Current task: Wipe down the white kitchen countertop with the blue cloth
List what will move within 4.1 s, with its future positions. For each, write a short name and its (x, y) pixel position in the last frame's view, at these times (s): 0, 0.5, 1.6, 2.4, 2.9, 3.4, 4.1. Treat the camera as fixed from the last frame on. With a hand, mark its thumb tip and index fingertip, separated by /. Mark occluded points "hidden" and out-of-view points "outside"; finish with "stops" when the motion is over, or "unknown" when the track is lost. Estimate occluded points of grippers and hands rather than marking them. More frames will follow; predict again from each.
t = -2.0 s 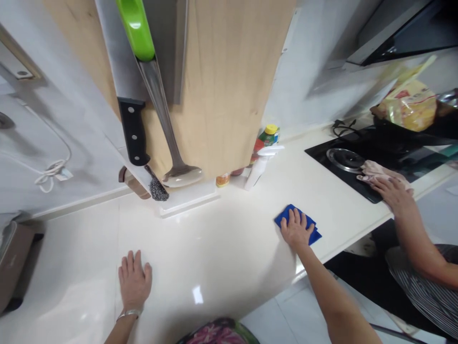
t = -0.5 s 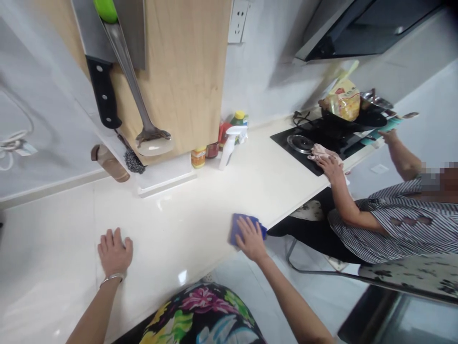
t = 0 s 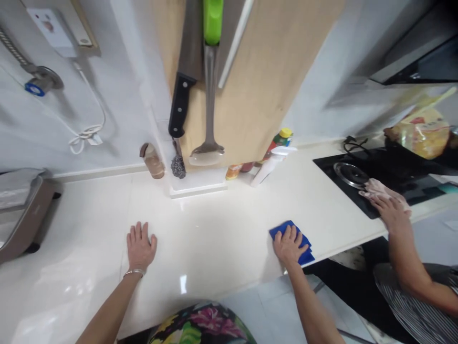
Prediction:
blue cloth: (292, 243) (224, 206) (184, 258) (164, 231) (156, 199) (158, 208) (145, 291)
left hand: (153, 235)/(146, 224) (152, 236)/(147, 225) (147, 241)/(146, 229) (98, 301)/(106, 288) (116, 338)/(125, 319) outside outside
right hand: (280, 234)/(289, 225) (213, 204)/(220, 194) (173, 272)/(167, 252) (157, 241)/(150, 228) (150, 206)/(146, 197) (149, 215)/(146, 205) (127, 306)/(126, 279)

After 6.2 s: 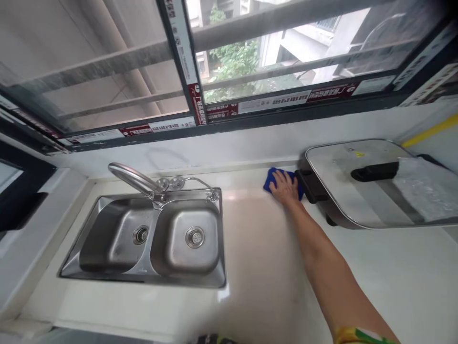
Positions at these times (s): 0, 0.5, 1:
blue cloth: (283, 184) (268, 253) (218, 320)
right hand: (274, 182)/(275, 173) (265, 265)/(262, 241) (217, 327)/(206, 309)

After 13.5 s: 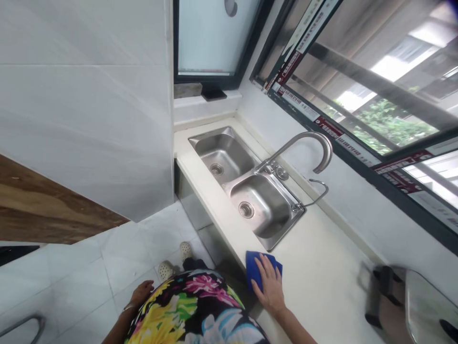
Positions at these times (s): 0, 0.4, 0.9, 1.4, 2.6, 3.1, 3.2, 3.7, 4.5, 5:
blue cloth: (263, 272) (238, 236) (212, 199) (229, 213) (213, 215) (218, 211) (217, 208) (248, 248) (309, 234) (323, 211)
right hand: (254, 279)/(255, 259) (229, 243)/(228, 225) (202, 204)/(205, 190) (209, 215)/(212, 201) (206, 226)/(207, 207) (207, 213)/(210, 200) (206, 213)/(210, 199) (236, 253)/(242, 235) (301, 229)/(306, 223) (317, 203)/(321, 201)

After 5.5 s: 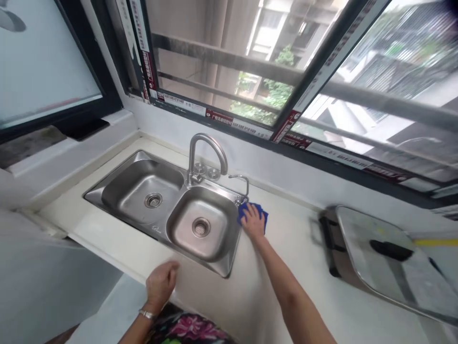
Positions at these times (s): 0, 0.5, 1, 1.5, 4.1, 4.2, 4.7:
blue cloth: (253, 217) (248, 233) (255, 207) (251, 215) (259, 196) (266, 199) (258, 228)
right hand: (245, 216)/(243, 210) (239, 234)/(237, 227) (246, 207)/(245, 203) (241, 215)/(240, 211) (252, 194)/(251, 187) (257, 197)/(258, 190) (248, 227)/(249, 216)

